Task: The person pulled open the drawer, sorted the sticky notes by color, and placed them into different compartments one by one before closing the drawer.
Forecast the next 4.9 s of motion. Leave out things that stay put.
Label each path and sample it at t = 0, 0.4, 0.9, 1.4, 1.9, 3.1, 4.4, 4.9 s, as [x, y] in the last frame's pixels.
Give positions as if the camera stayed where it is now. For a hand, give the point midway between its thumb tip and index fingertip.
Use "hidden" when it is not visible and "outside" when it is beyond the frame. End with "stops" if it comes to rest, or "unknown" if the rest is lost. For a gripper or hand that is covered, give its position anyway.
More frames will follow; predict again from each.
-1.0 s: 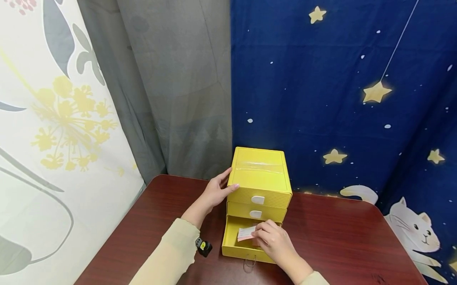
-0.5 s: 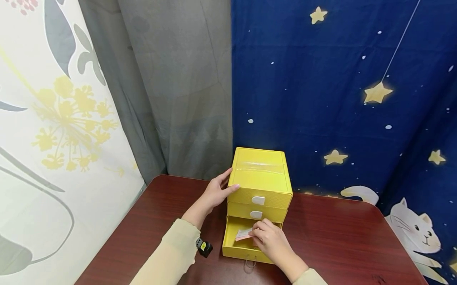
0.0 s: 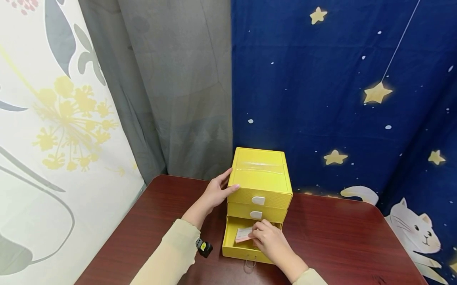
yellow drawer with clear loop pull: [251, 246] [251, 246] [251, 246] [251, 246] [251, 246] [252, 246] [253, 238] [253, 234]
right hand: [248, 240] [247, 241] [246, 240] [246, 237] [245, 240] [254, 251] [254, 239] [255, 236]

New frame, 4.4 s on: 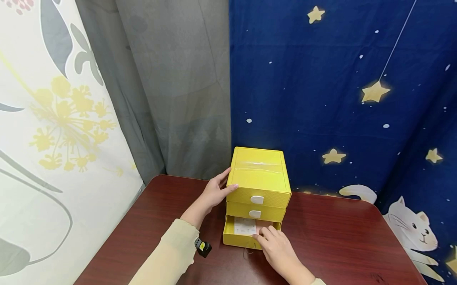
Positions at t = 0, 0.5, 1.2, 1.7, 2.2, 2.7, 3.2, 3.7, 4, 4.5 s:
yellow drawer with clear loop pull: [251, 237] [252, 233] [252, 233] [252, 230] [252, 228] stops

